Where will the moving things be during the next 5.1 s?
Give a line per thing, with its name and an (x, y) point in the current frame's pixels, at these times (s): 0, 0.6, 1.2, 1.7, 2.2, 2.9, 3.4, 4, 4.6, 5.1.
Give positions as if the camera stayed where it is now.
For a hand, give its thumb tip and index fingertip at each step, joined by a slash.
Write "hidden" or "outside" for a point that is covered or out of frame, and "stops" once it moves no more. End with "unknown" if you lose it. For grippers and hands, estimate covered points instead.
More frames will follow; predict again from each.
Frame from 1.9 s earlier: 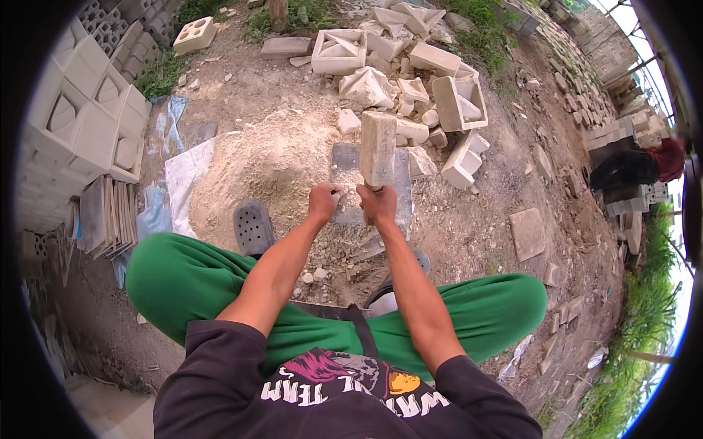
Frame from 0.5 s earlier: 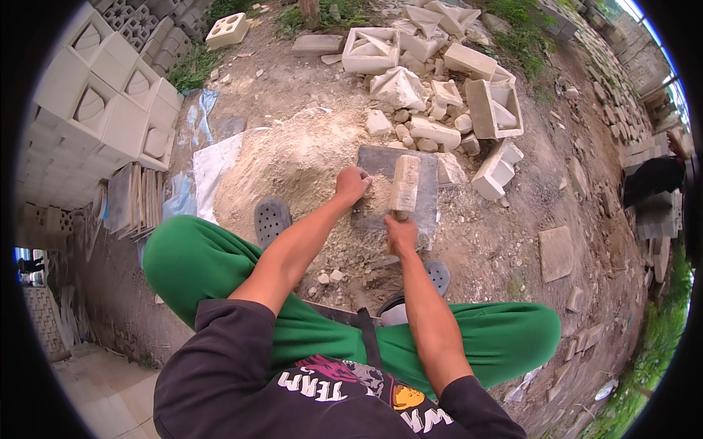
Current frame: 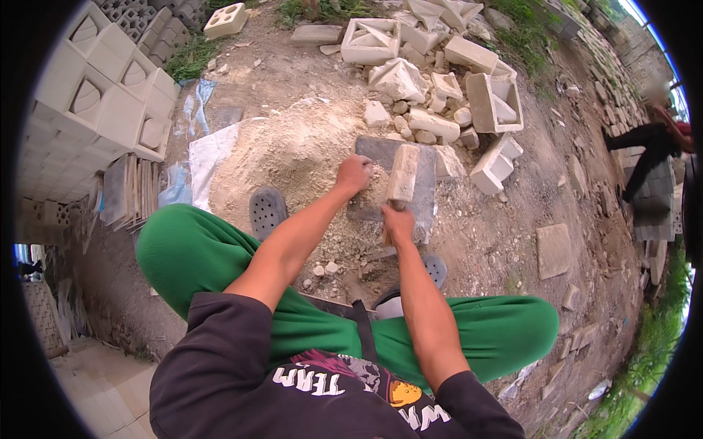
wooden block mallet: (403, 173) (380, 173) (384, 171) (384, 178) (387, 174) (383, 173) (388, 176) (379, 184) (408, 180) (407, 180)
left hand: (370, 166)/(370, 164) (362, 189)/(361, 183) (360, 188)/(362, 185) (361, 188)/(361, 187) (363, 184)/(362, 182) (353, 182)/(352, 179) (362, 187)/(359, 183) (355, 179)/(355, 175) (327, 206)/(326, 199) (357, 221)/(358, 215)
right hand: (385, 206)/(389, 211) (379, 211)/(386, 213) (379, 212)/(388, 215) (375, 214)/(381, 217) (375, 214)/(379, 221) (373, 212)/(378, 214) (376, 213)/(384, 216) (370, 220)/(378, 222) (390, 214)/(399, 219) (386, 213)/(390, 218)

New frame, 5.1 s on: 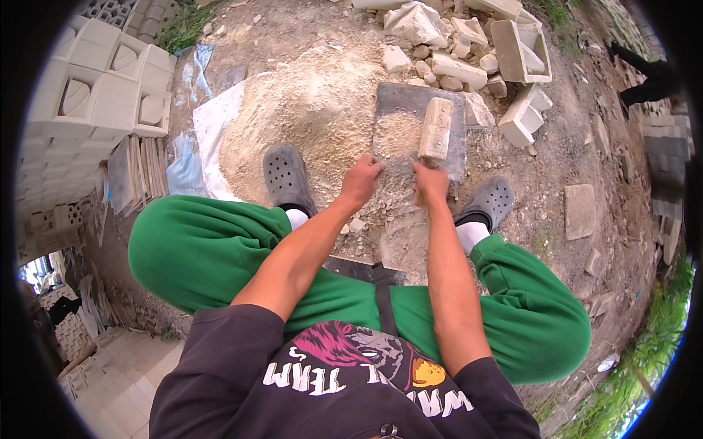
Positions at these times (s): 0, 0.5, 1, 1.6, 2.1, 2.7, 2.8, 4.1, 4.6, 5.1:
wooden block mallet: (436, 130) (435, 130) (424, 124) (415, 130) (444, 129) (440, 134) (439, 134) (419, 126) (428, 122) (420, 129)
left hand: (384, 173)/(384, 167) (394, 147)/(395, 144) (337, 165)/(334, 162) (360, 203)/(359, 197) (392, 177)/(393, 169) (387, 126)/(384, 127) (385, 126)/(386, 124) (377, 142)/(375, 133) (387, 159)/(387, 150) (392, 154)/(393, 152)
right hand: (415, 164)/(418, 169) (415, 165)/(420, 171) (405, 165)/(413, 168) (400, 172)/(411, 177) (423, 164)/(426, 170) (421, 171)/(424, 176) (420, 172)/(424, 176) (405, 165)/(412, 170) (410, 158)/(418, 162) (404, 167)/(412, 168)

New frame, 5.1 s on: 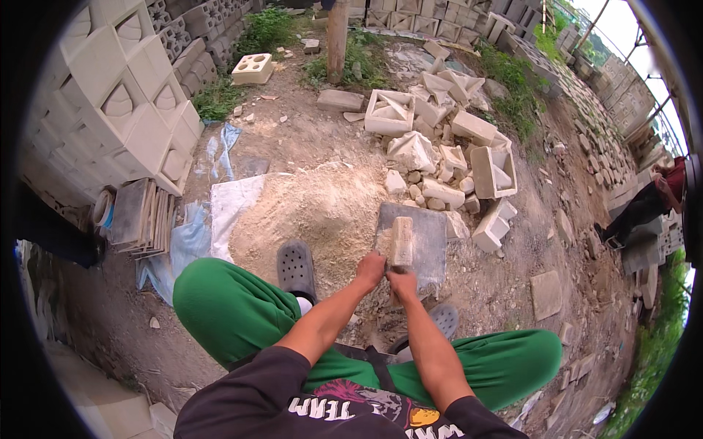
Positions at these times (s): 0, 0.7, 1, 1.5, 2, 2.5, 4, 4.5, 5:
wooden block mallet: (402, 241) (416, 247) (415, 252) (404, 240) (409, 242) (407, 237) (397, 245) (418, 247) (416, 246)
left hand: (378, 262)/(379, 261) (375, 258)/(375, 259) (384, 255)/(382, 254) (364, 246)/(366, 241) (377, 262)/(375, 253) (380, 269)/(378, 265) (372, 252)/(371, 243) (371, 246)/(369, 232) (362, 238)/(366, 232)
right hand: (387, 273)/(394, 274) (401, 280)/(403, 288) (399, 284)/(401, 290) (393, 274)/(398, 275) (392, 274)/(399, 276) (395, 270)/(401, 273) (387, 276)/(392, 277) (400, 274)/(408, 278) (399, 274)/(402, 278)

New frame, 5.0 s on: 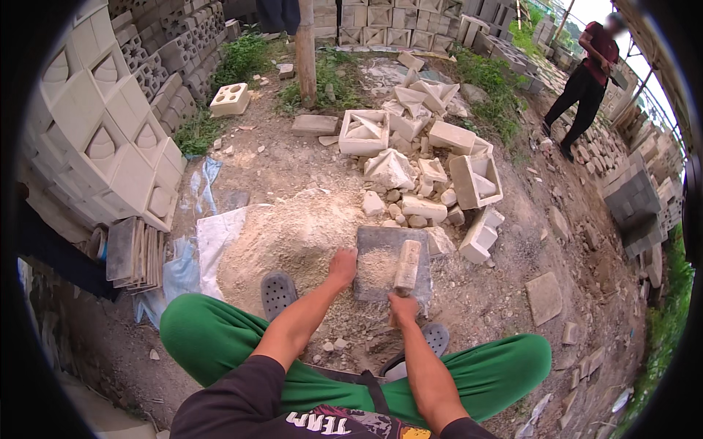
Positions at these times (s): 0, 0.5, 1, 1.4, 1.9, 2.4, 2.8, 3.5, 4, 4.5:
wooden block mallet: (408, 266) (409, 266) (414, 263) (408, 251) (394, 246) (395, 250) (389, 261) (407, 253) (399, 261) (390, 268)
left hand: (352, 261)/(355, 255) (350, 264)/(353, 258) (366, 258)/(366, 256) (362, 258)/(361, 255) (366, 272)/(365, 266) (363, 271)/(366, 264) (361, 270)/(365, 264) (354, 279)/(353, 274) (377, 306)/(372, 280) (362, 298)/(349, 278)

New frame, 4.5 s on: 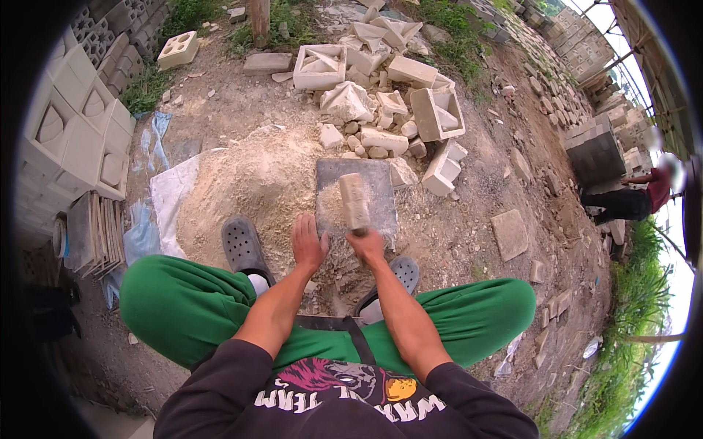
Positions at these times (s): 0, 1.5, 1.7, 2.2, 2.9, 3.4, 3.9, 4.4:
wooden block mallet: (354, 202) (430, 236) (424, 228) (363, 194) (409, 176) (422, 205) (387, 188) (380, 192)
dark grey square tile: (355, 198) (361, 196) (361, 192) (321, 154) (340, 162) (351, 197) stops
left hand: (327, 236)/(312, 215) (378, 223)/(373, 221) (376, 218)/(374, 217) (330, 179)/(329, 181) (349, 188)/(350, 187) (363, 225)/(363, 226) (361, 227)/(359, 248) (363, 231)/(363, 245)
right hand: (350, 232)/(356, 235) (401, 243)/(399, 247) (394, 238)/(391, 241) (337, 204)/(342, 212) (378, 206)/(380, 209) (400, 228)/(401, 235) (374, 221)/(379, 227) (365, 223)/(372, 228)

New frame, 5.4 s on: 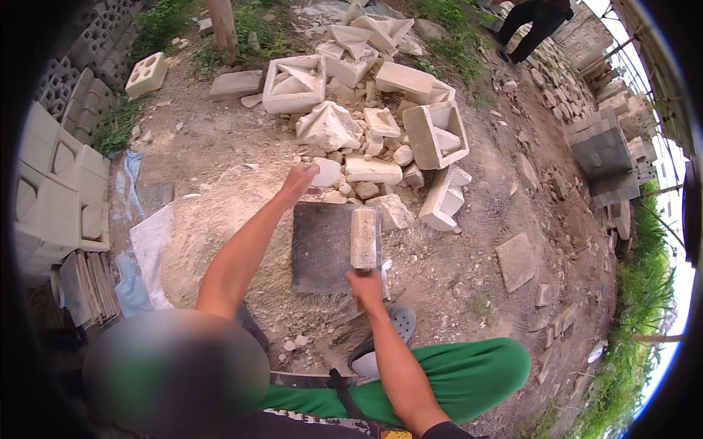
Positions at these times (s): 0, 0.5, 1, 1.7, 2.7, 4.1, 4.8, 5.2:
wooden block mallet: (364, 239) (363, 228) (365, 234) (340, 230) (347, 240) (332, 229) (354, 220) (344, 230)
pale broken concrete chunk: (324, 172) (320, 243) (318, 253) (308, 258) (311, 257) (309, 256) (304, 258) (301, 259)
left hand: (318, 170)/(316, 170) (312, 236)/(315, 242) (312, 258)/(310, 230) (300, 258)/(299, 241) (303, 249)/(301, 243) (303, 254)/(296, 247) (297, 264)/(290, 246) (294, 270)/(286, 247)
right hand: (349, 273)/(353, 277) (347, 262)/(354, 264) (346, 269)/(349, 272) (337, 272)/(342, 273) (343, 275)/(348, 277) (342, 272)/(349, 272) (343, 264)/(349, 263) (343, 270)/(350, 276)

